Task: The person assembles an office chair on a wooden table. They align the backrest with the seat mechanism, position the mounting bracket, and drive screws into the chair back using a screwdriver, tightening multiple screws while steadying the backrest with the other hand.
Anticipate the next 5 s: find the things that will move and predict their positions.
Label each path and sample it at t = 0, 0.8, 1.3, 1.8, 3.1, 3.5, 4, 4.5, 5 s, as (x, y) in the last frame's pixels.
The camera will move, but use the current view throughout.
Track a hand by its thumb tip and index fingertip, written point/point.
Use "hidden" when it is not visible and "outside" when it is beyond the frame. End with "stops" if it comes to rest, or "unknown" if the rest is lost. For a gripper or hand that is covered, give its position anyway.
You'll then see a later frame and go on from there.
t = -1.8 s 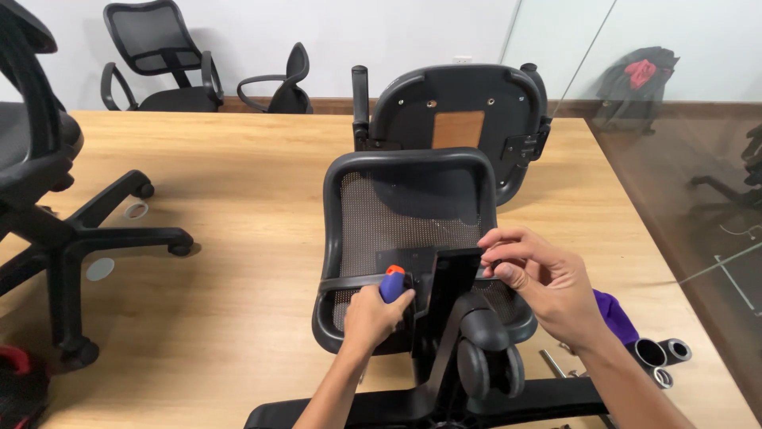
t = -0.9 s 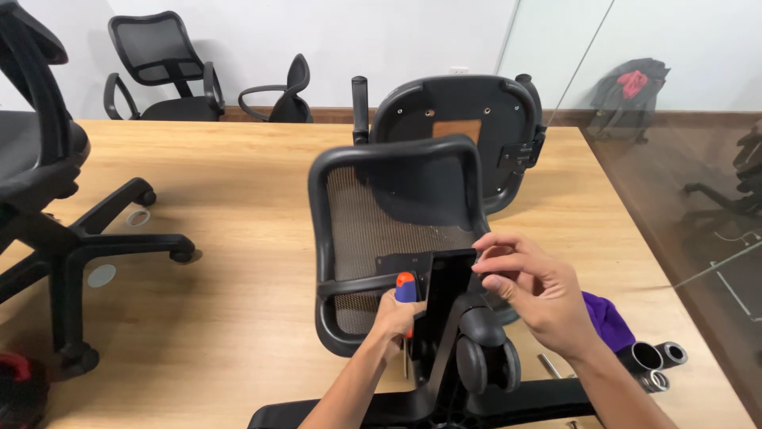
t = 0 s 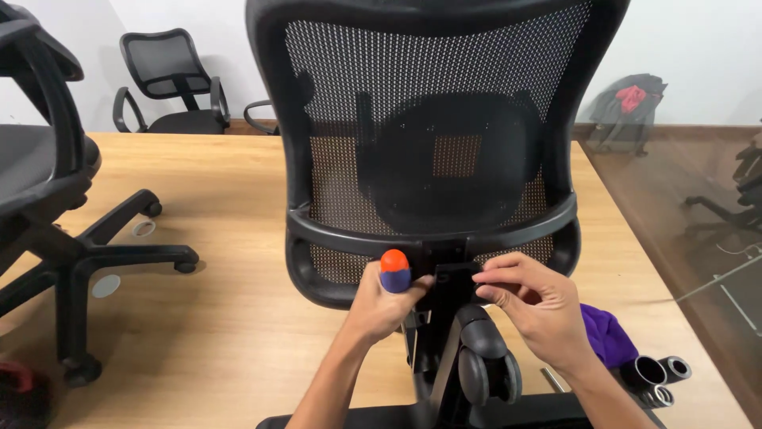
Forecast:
black mesh chair backrest: (433, 143) (432, 143) (424, 143) (430, 150) (438, 156) (437, 141) (432, 125) (440, 124) (444, 123)
orange and blue screwdriver: (395, 278) (402, 295) (405, 295) (409, 299) (405, 296) (407, 276) (406, 230) (406, 226) (369, 204)
black wheeled chair base with mounting bracket: (446, 352) (446, 352) (446, 352) (446, 352) (445, 358) (443, 351) (441, 333) stops
small dark screw: hidden (467, 279) (473, 282) (469, 291) (468, 288) (469, 267) (460, 220) (458, 208) (460, 209)
left hand: (432, 279)/(419, 289) (443, 287)/(426, 304) (446, 287)/(445, 279) (455, 291)/(454, 287) (452, 288)/(453, 283) (453, 271)/(448, 272) (446, 223)/(442, 232) (435, 217)/(422, 228) (350, 160)/(370, 181)
right hand: (481, 292)/(477, 279) (476, 290)/(480, 276) (475, 288)/(482, 277) (466, 296)/(474, 279) (480, 291)/(449, 251) (478, 271)/(448, 238) (466, 226)/(441, 200) (459, 213)/(442, 187) (461, 214)/(444, 189)

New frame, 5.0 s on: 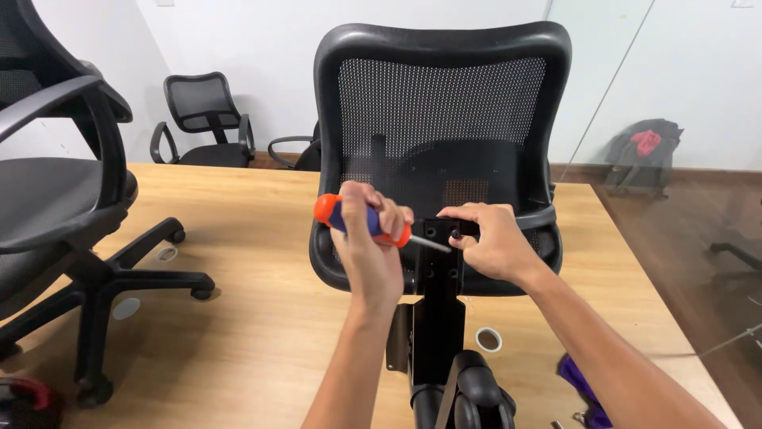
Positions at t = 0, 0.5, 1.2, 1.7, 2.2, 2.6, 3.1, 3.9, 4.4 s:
orange and blue screwdriver: (371, 223) (403, 230) (423, 237) (467, 251) (477, 252) (477, 250) (488, 244) (491, 249) (505, 260)
black wheeled chair base with mounting bracket: (438, 352) (439, 351) (441, 352) (442, 350) (443, 352) (443, 358) (443, 362) (438, 359) (439, 374)
left hand: (357, 184)/(374, 203) (397, 209)/(412, 216) (438, 225)/(436, 228) (510, 290)/(462, 222) (464, 273)/(513, 261) (515, 298)/(517, 258) (527, 296)/(535, 256) (517, 278)/(532, 253) (484, 294)/(522, 295)
right hand: (457, 238)/(442, 215) (454, 241)/(444, 216) (458, 239)/(444, 219) (451, 247)/(459, 230) (452, 251)/(445, 210) (452, 239)/(451, 221) (447, 239)/(447, 230) (446, 240)/(459, 235) (447, 244)/(450, 224)

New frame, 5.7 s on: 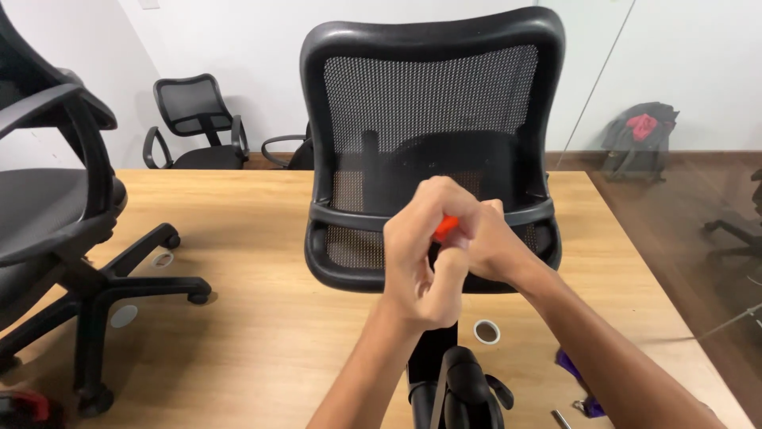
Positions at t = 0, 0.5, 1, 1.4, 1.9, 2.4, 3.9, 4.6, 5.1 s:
orange and blue screwdriver: (446, 228) (442, 240) (469, 242) (474, 254) (446, 252) (444, 268) (449, 286) (444, 294) (440, 309)
black wheeled chair base with mounting bracket: (435, 354) (433, 357) (434, 358) (435, 361) (433, 364) (444, 379) (452, 410) (457, 402) (460, 397)
left hand: (452, 250)/(470, 228) (451, 261)/(460, 242) (523, 247)/(513, 213) (534, 260)/(513, 230) (497, 253)/(485, 230) (481, 279)/(446, 235) (524, 381)/(490, 332) (544, 400)/(466, 345) (478, 356)/(442, 299)
right hand: (445, 245)/(431, 223) (440, 254)/(431, 235) (441, 253)/(442, 236) (445, 267)/(435, 241) (438, 275)/(445, 261) (428, 275)/(431, 254) (438, 259)/(427, 232) stops

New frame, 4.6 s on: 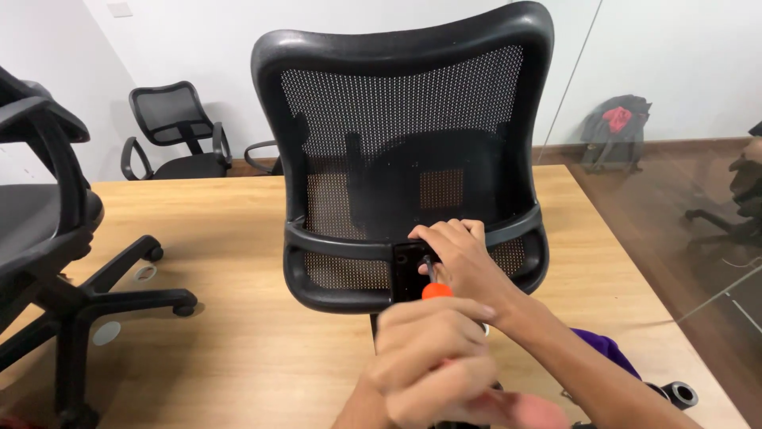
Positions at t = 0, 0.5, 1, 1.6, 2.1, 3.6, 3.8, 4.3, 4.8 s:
orange and blue screwdriver: (439, 307) (436, 324) (442, 313) (443, 327) (441, 309) (452, 326) (458, 318) (456, 331) (459, 321)
black wheeled chair base with mounting bracket: (458, 414) (461, 408) (471, 417) (472, 406) (411, 287) (412, 299) (413, 298) stops
left hand: (550, 418)/(464, 361) (478, 375)/(438, 312) (488, 366)/(474, 396) (447, 392)/(471, 361) (497, 391)/(471, 359) (523, 402)/(469, 370) (521, 415)/(493, 377) (492, 373)/(454, 368) (519, 404)/(503, 357)

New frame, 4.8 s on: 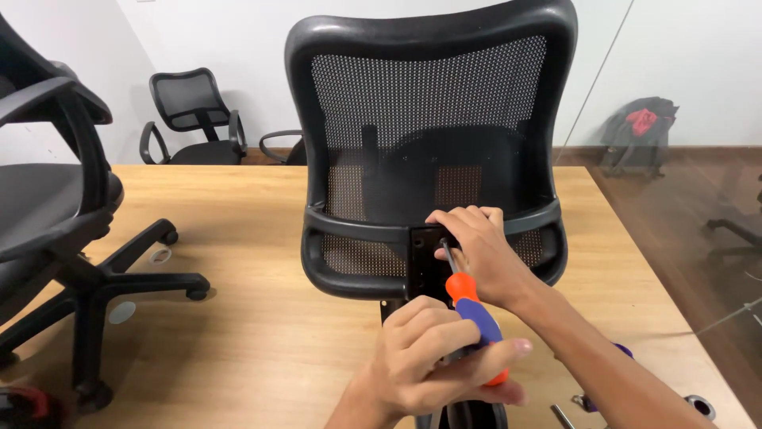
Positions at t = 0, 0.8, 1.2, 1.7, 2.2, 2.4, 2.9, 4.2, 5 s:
black wheeled chair base with mounting bracket: (426, 286) (428, 292) (426, 319) (430, 330) (419, 310) (434, 349) (435, 346) (440, 344) (429, 293)
left hand: (530, 397)/(516, 350) (503, 384)/(530, 382) (505, 373)/(541, 367) (493, 366)/(482, 330) (512, 406)/(533, 374) (498, 365)/(502, 360) (503, 392)/(505, 366) (503, 348)/(527, 350) (484, 377)/(495, 389)

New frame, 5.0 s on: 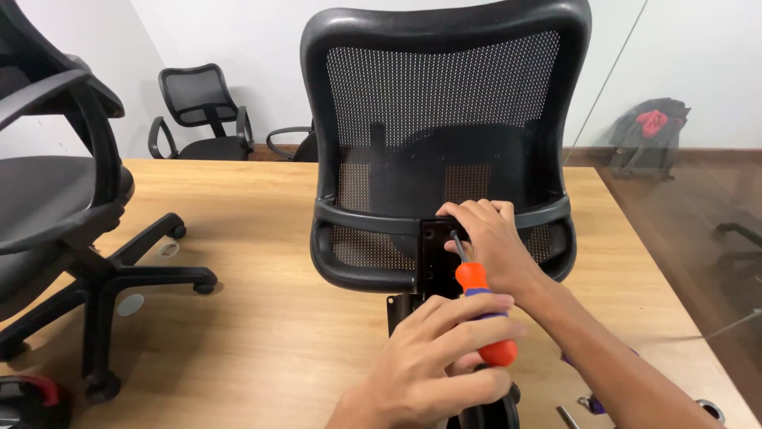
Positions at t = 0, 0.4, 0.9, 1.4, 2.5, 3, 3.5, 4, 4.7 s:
black wheeled chair base with mounting bracket: (437, 286) (436, 324) (430, 305) (427, 304) (427, 297) (430, 315) (429, 296) (442, 340) (440, 344)
left hand: (494, 365)/(505, 376) (541, 377)/(559, 351) (508, 384)/(545, 366) (510, 359)/(526, 340) (544, 376)/(542, 352) (517, 369)/(531, 357) (513, 370)/(532, 352) (499, 353)/(512, 339) (512, 355)/(525, 343)

